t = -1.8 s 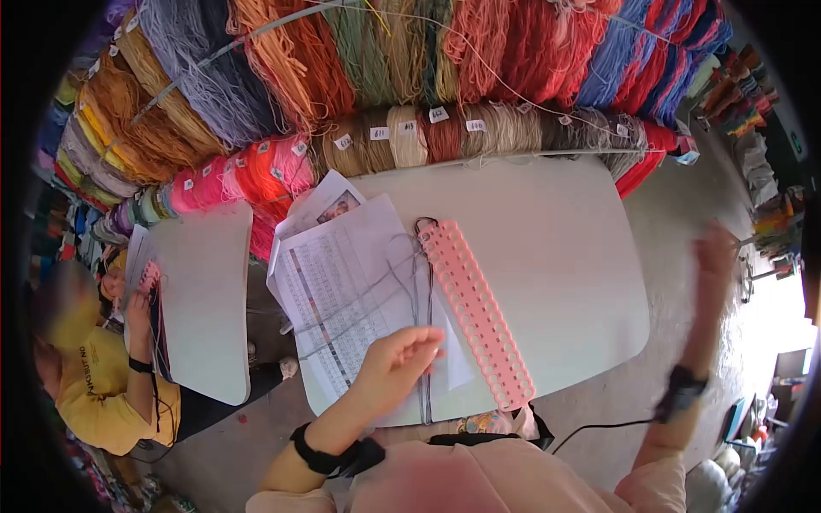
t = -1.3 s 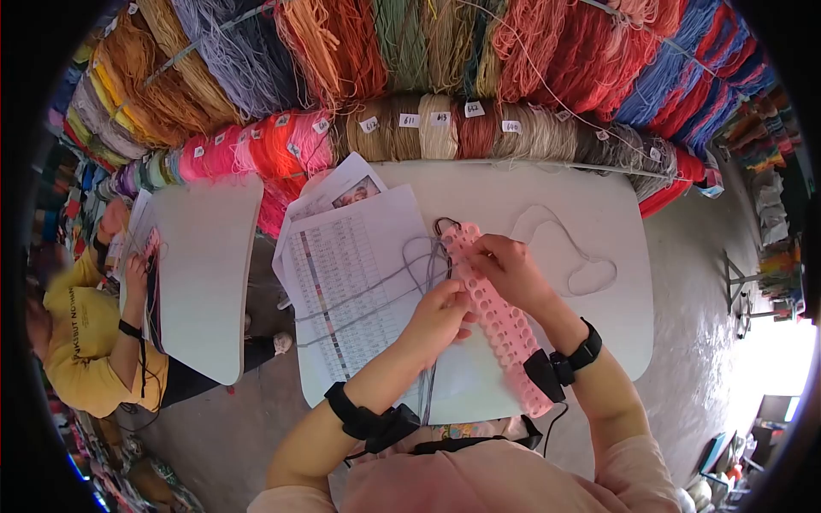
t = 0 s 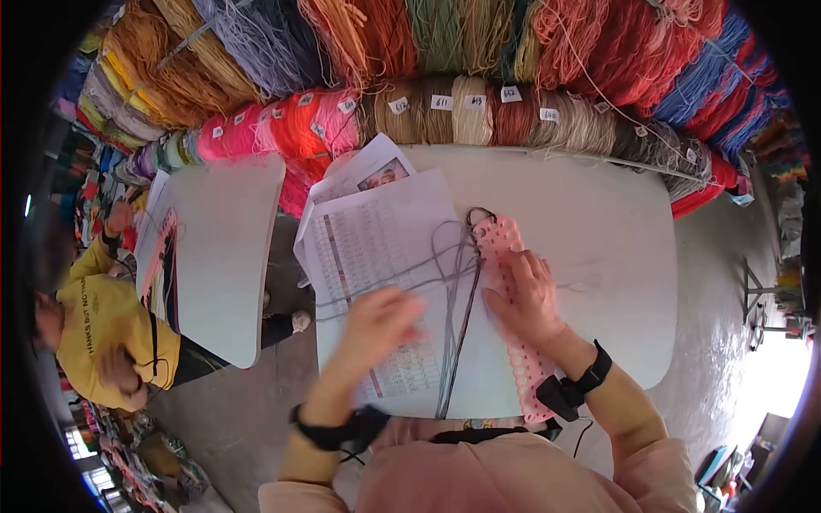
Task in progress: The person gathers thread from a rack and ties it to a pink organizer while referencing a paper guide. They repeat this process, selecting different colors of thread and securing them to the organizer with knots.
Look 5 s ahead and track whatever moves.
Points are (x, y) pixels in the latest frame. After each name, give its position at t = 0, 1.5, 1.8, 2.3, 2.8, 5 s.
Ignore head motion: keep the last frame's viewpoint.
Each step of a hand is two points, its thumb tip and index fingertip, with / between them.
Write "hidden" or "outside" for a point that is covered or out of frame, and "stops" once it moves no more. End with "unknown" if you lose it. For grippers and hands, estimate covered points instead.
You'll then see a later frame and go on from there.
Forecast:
pink perforated thread organizer: (518, 321) (462, 344) (456, 341) (449, 346) (446, 348) hidden
purplish-gray thread strand: (468, 282) (402, 301) (402, 301) (402, 301) (402, 301) hidden
left hand: (410, 309)/(411, 312) (356, 319)/(344, 282) (357, 316)/(349, 273) stops
right hand: (503, 285)/(506, 261) (498, 307)/(495, 277) stops

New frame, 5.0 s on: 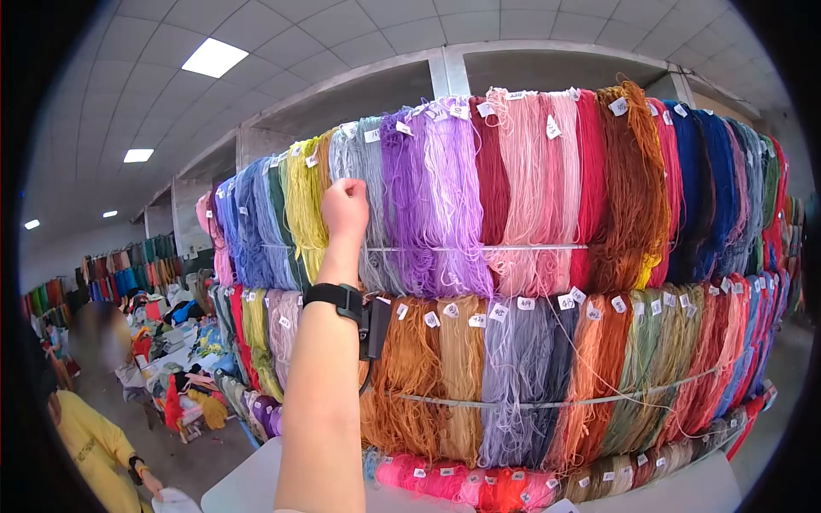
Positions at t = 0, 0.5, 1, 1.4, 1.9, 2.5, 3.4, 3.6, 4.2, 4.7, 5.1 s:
light blue-gray thread strand: hidden hidden (350, 172) (492, 476) hidden outside (683, 498) (678, 499) (672, 506) outside outside

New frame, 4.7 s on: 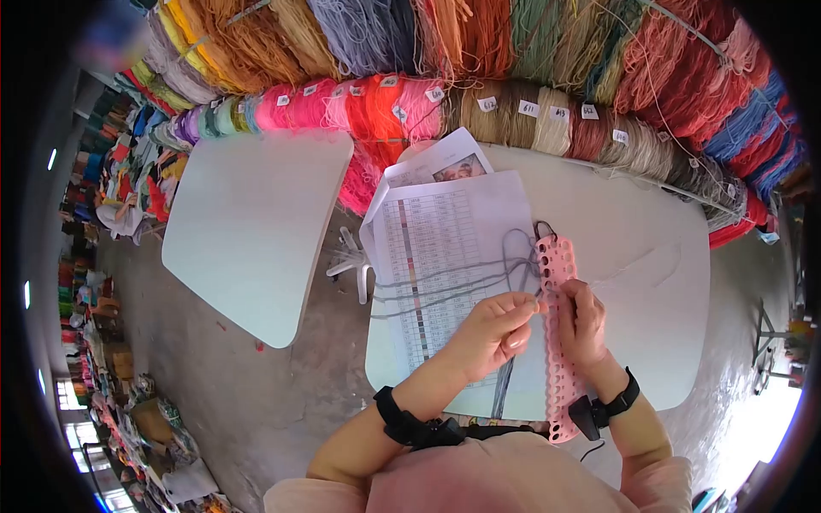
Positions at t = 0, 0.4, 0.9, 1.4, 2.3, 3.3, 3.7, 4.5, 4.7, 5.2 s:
pink perforated thread organizer: (558, 339) (562, 338) (561, 336) (602, 319) (610, 349) stops
light blue-gray thread strand: (622, 273) (625, 270) (374, 297) (453, 288) (427, 291) stops
dark brownish-gray thread strand: hidden hidden hidden hidden (729, 188) (729, 197) (750, 186) outside outside (667, 416)
left hand: (530, 307)/(540, 308) (550, 298)/(563, 285) (228, 293)/(229, 308) (395, 278)/(400, 271) (731, 194)/(728, 195) (730, 198)/(725, 198) (746, 188)/(749, 185) outside outside (452, 475)/(463, 452)
right hand: (569, 299)/(569, 293) (571, 303)/(574, 291) (550, 313)/(555, 288) (596, 310)/(598, 295) (701, 308)/(701, 304) (703, 309)/(704, 304) (701, 309)/(702, 304) outside outside unknown

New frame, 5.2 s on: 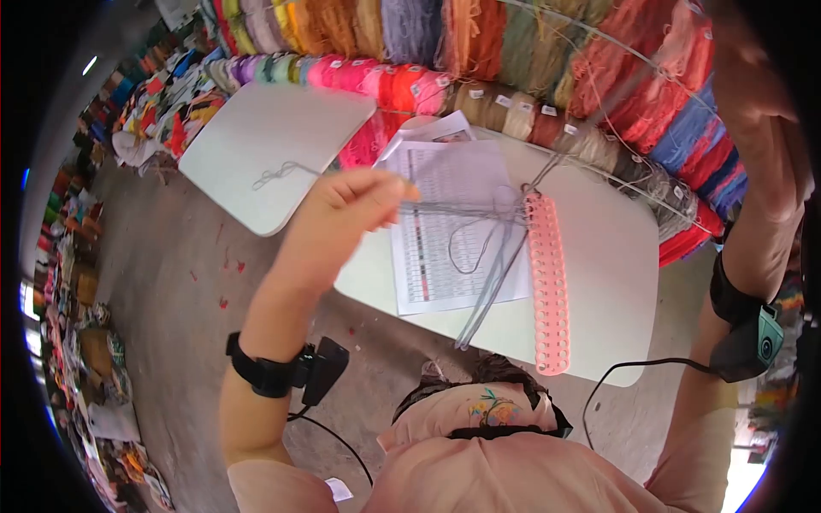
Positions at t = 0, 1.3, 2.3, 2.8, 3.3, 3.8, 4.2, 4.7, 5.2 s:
pink perforated thread organizer: (548, 282) (554, 285) (552, 275) (553, 272) (556, 271) (576, 276) (575, 276) (574, 273) (565, 279)
dark brownish-gray thread strand: (552, 164) (615, 223) (617, 217) (623, 216) (624, 220) (632, 217) (633, 217) (633, 218) (624, 219)
left hand: (393, 186)/(405, 189) (538, 246)/(543, 248) (533, 226)/(536, 235) (534, 227)/(537, 233) (533, 229)/(532, 233) (545, 232)/(550, 237) (550, 231)/(552, 235) (547, 230)/(549, 234) (535, 233)/(537, 236)
right hand: (756, 98)/(751, 99) (560, 235)/(560, 238) (551, 222)/(552, 226) (548, 221)/(545, 224) (551, 217)/(555, 224) (567, 223)/(570, 228) (563, 224)/(565, 229) (560, 221)/(559, 226) (554, 233)/(555, 230)

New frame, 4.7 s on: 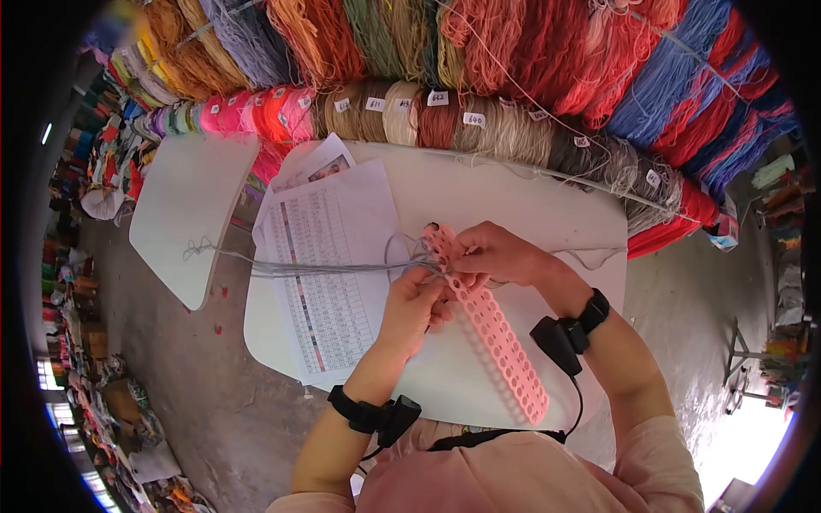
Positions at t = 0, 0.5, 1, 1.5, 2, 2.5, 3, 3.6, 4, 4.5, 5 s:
pink perforated thread organizer: (489, 323) (481, 328) (477, 338) (478, 348) (472, 343) (478, 344) (476, 342) (484, 336) (484, 334) (492, 368) (492, 368)
dark brownish-gray thread strand: (567, 251) (555, 251) (522, 266) (448, 316) (398, 359) stops
left hand: (440, 280)/(447, 281) (427, 285)/(432, 286) (398, 327)/(410, 319) (401, 336)/(407, 334) (237, 423)/(236, 418) (302, 292)/(296, 263) (300, 293)/(297, 258) (301, 294)/(302, 263) (304, 286)/(304, 264) (629, 196)/(610, 189) (761, 85)/(758, 78)
right hand: (455, 267)/(457, 271) (455, 278)/(458, 272) (453, 315)/(456, 302) (449, 342)/(447, 317) (447, 343)/(446, 310) (463, 364)/(450, 330) (461, 358)/(451, 324) (465, 348)/(462, 314) (462, 339)/(469, 299) (662, 307)/(670, 278) (721, 256)/(732, 229)

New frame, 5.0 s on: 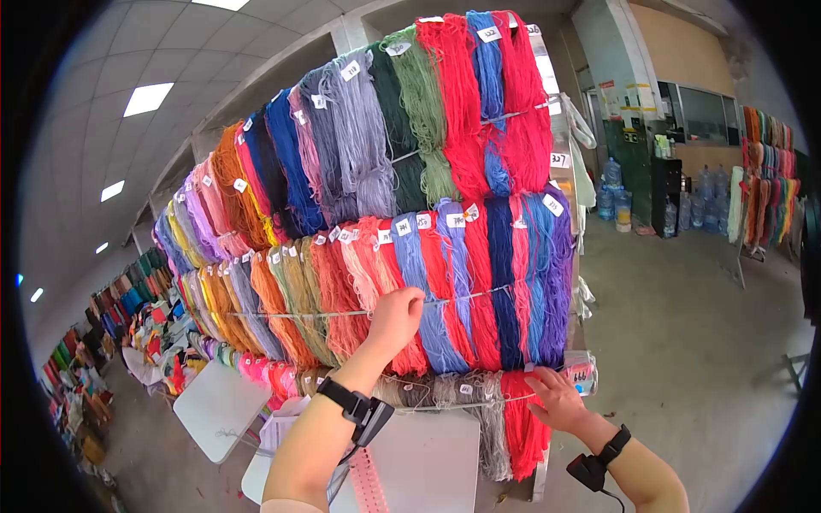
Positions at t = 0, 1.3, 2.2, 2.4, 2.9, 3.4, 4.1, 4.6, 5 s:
pink perforated thread organizer: (368, 487) (368, 487) (368, 487) (368, 487) (368, 487) (368, 487) (368, 487) (330, 489) (335, 489)
periwinkle blue thread strand: hidden (399, 268) (393, 320) (297, 426) outside (130, 494) (260, 484) (366, 446) (370, 443)
left hand: (419, 301)/(420, 296) (396, 259)/(396, 263) (376, 318)/(379, 318) (289, 436)/(287, 438) outside outside outside (341, 506)/(346, 499) (339, 483)/(347, 481)
right hand: (533, 405)/(532, 380) (532, 419)/(526, 391) (385, 332)/(368, 312) (318, 423)/(299, 418) (128, 502)/(132, 504) unknown

